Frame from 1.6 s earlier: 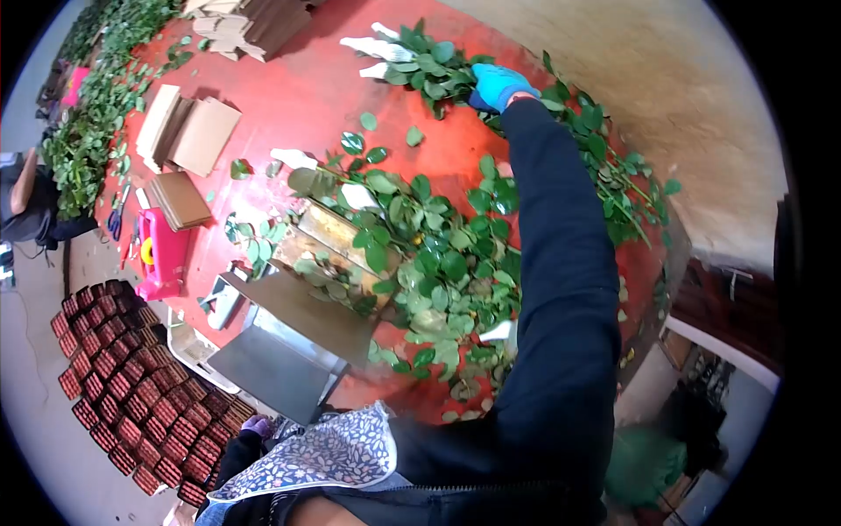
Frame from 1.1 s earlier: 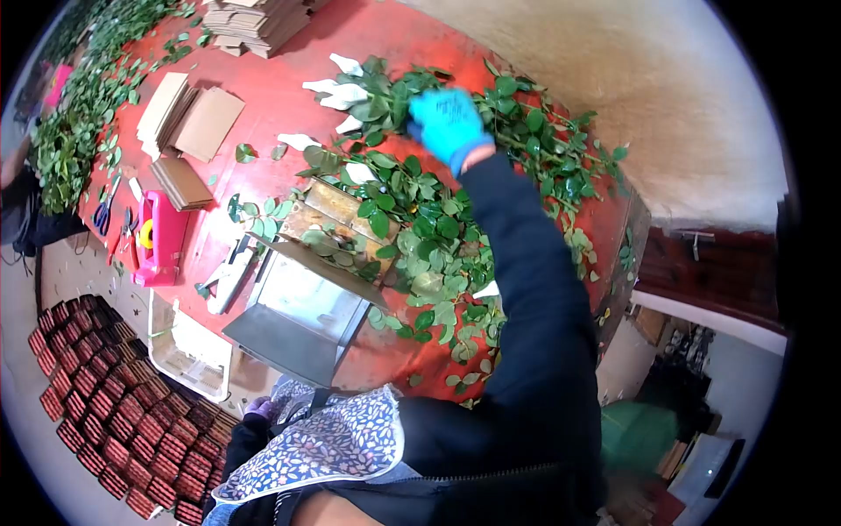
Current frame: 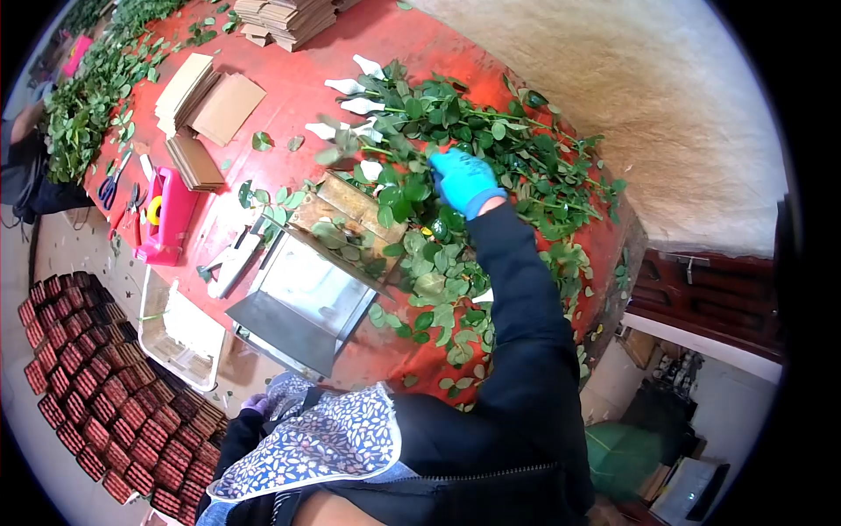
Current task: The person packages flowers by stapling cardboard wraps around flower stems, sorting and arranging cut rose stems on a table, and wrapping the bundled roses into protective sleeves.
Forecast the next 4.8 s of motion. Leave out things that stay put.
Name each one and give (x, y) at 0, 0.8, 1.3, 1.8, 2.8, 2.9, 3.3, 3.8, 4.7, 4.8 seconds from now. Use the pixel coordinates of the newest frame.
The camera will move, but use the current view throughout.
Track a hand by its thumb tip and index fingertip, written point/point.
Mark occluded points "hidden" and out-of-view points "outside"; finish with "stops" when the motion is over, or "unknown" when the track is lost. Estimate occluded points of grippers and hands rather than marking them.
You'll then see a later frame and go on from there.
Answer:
small bunch of white-capped roses: (473, 129) (473, 129) (471, 118) (502, 169) (394, 515) (419, 517) (525, 309) (438, 234) stops
single white-capped rose stem: (427, 160) (456, 153) hidden hidden hidden hidden hidden hidden hidden hidden
pile of loose rose leaves: (447, 276) (447, 276) (447, 276) (532, 333) (330, 457) stops
left hand: (265, 397)/(266, 395) (266, 401)/(266, 400) (266, 404)/(265, 402) (254, 380)/(255, 380) (214, 387)/(214, 385) (219, 385)/(219, 382) (225, 383)/(226, 381) (228, 403)/(230, 400) (480, 466)/(494, 461) (493, 448)/(512, 439)
right hand: (442, 173)/(436, 165) (456, 165)/(449, 154) (443, 122)/(438, 101) (452, 155)/(450, 147) outside/(404, 519) outside/(424, 524) (516, 336)/(516, 317) (391, 424)/(402, 421) (490, 471)/(494, 465) (502, 444)/(504, 439)

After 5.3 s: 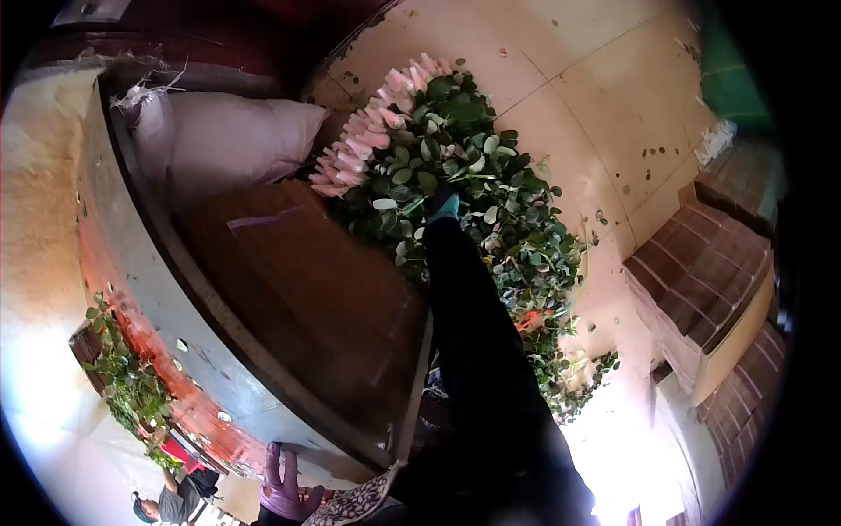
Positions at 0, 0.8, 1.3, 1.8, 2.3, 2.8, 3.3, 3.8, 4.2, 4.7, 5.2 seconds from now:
large bundle of white-capped roses: (460, 191) (499, 264) hidden hidden (59, 383) (61, 402) (63, 388) stops
green plastic tie strap: hidden hidden hidden hidden (36, 376) (39, 404) (43, 392) (43, 370) stops
left hand: (317, 490)/(286, 452) (298, 491)/(287, 474) outside outside (277, 518)/(274, 512) (260, 517)/(257, 512) (279, 505)/(275, 500) (241, 493)/(243, 488) (262, 513)/(265, 509) (189, 506)/(186, 504) (163, 479)/(161, 478)
right hand: (437, 175)/(429, 171) (604, 368)/(599, 326) unknown

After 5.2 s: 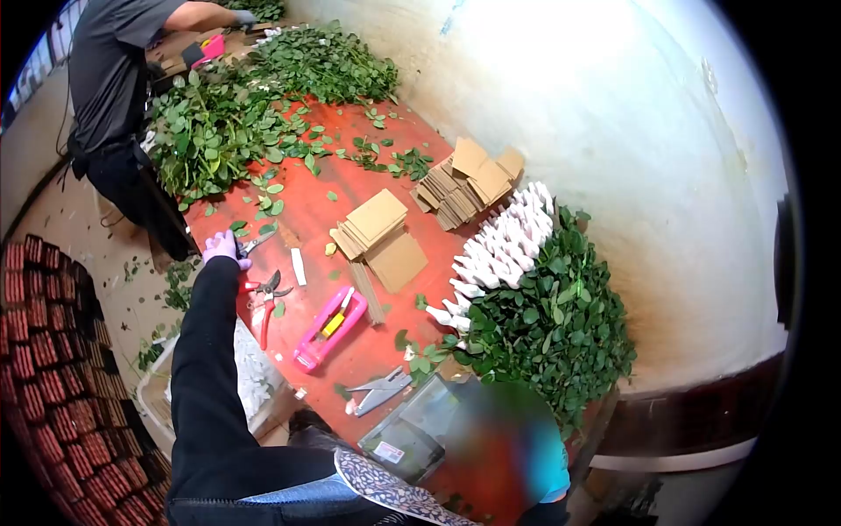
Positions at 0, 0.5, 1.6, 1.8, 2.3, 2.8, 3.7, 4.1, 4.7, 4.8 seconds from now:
blue-handled scissors: (244, 246) (404, 344) (560, 323) (563, 314) (473, 366) (255, 375) (252, 307) stops
green plastic tie strap: (568, 283) (568, 283) (568, 283) (568, 283) (578, 275) (601, 287) hidden hidden hidden hidden
left hand: (247, 266)/(230, 239) (457, 373)/(457, 339) (443, 400)/(439, 388) (464, 394)/(457, 379) (488, 349)/(488, 344) (247, 336)/(248, 330) (418, 465)/(427, 455) outside outside outside
right hand: (527, 438)/(536, 418) (476, 411)/(480, 386) (569, 326)/(568, 339) (578, 321)/(570, 320) (593, 296)/(594, 303) (630, 319)/(627, 310) outside outside outside outside

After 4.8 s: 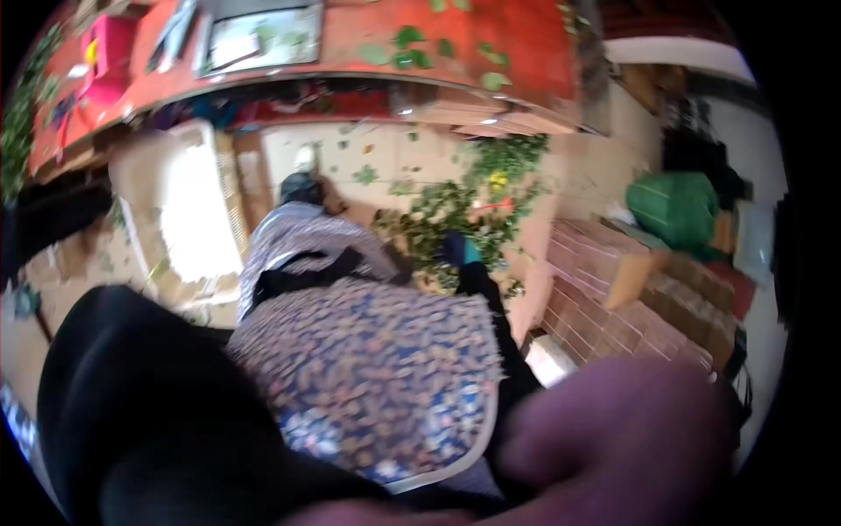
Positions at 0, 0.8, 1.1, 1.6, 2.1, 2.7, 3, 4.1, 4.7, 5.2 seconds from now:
black corrugated wrapping sleeve: hidden hidden hidden (350, 213) (426, 264) (424, 190) (392, 173) (537, 89) hidden outside
left hand: (479, 486)/(503, 468) (257, 94)/(250, 85) (262, 89)/(258, 81) (341, 278)/(345, 273) (396, 207)/(404, 119) (386, 202)/(407, 173) (365, 166)/(351, 122) (298, 153)/(354, 56) unknown
right hand: (438, 224)/(433, 228) (426, 235)/(421, 235) (413, 236)/(407, 242) (378, 223)/(375, 216) (496, 301)/(512, 286) (390, 239)/(402, 215) (383, 220)/(388, 197) (601, 81)/(635, 71) outside outside

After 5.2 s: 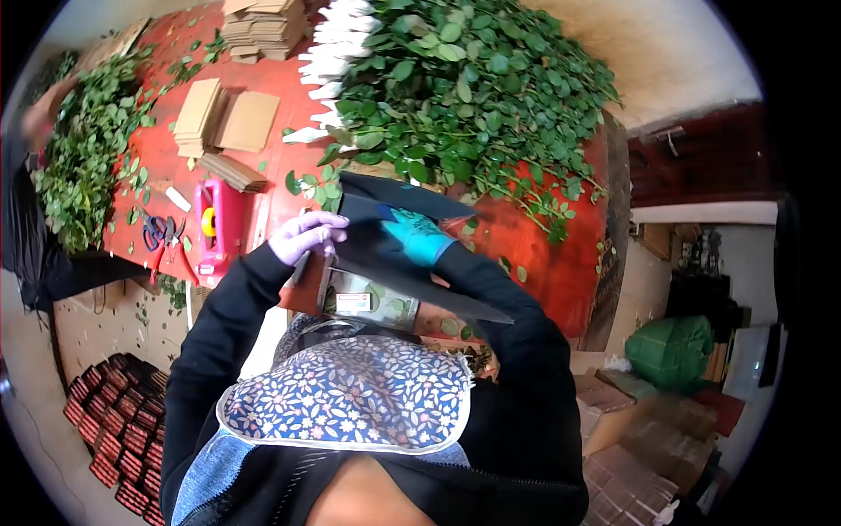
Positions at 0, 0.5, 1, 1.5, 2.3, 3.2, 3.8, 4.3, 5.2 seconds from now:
black corrugated wrapping sleeve: (394, 243) (386, 249) (381, 252) (387, 244) (383, 250) (393, 254) (383, 250) (380, 262) (394, 256)
small brown cardboard piece: hidden hidden hidden hidden hidden hidden hidden (198, 132) (373, 246)
left hand: (324, 230)/(341, 225) (356, 252)/(359, 256) (354, 250)/(359, 254) (332, 242)/(352, 243) (320, 253)/(339, 268) (364, 178)/(372, 167) (366, 182)/(362, 157) (236, 148)/(197, 137) (355, 248)/(363, 241)
right hand: (384, 251)/(378, 224) (467, 238)/(470, 232) (460, 286)/(454, 292) (445, 244)/(434, 229) (397, 251)/(374, 227) (411, 265)/(383, 240) (404, 251)/(385, 235) (402, 247)/(380, 229) (397, 247)/(383, 234)

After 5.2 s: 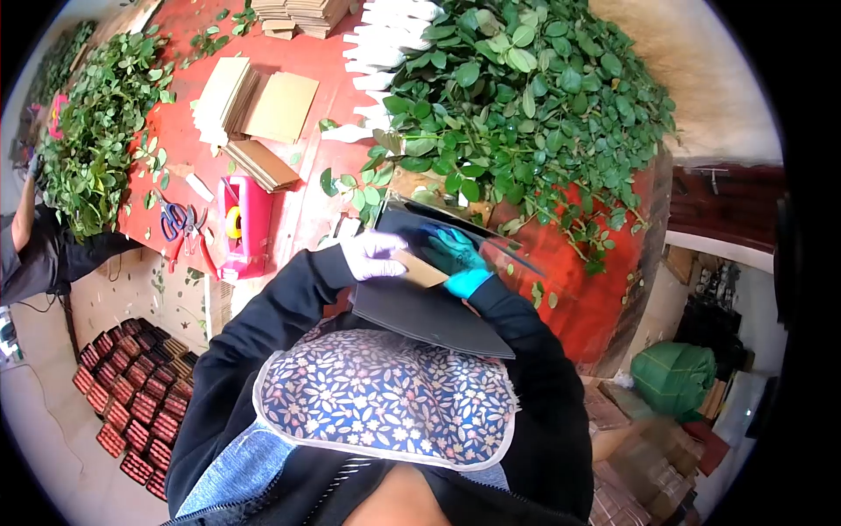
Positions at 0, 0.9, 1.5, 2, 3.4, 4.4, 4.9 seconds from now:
black corrugated wrapping sleeve: (431, 270) (439, 272) (429, 270) (456, 287) (458, 268) (446, 272) (427, 271)
small brown cardboard piece: (418, 268) (412, 250) (395, 243) (398, 254) (414, 244) (417, 249) (415, 265)
left hand: (399, 269)/(407, 261) (408, 250)/(406, 259) (390, 249)/(388, 251) (395, 264)/(397, 259) (414, 244)/(412, 242) (393, 264)/(401, 265) (360, 281)/(371, 296)
right hand: (435, 261)/(423, 245) (438, 270)/(434, 258) (432, 272)/(429, 254) (515, 299)/(514, 290) (512, 235)/(504, 227) (426, 258)/(421, 248) (432, 264)/(429, 276)

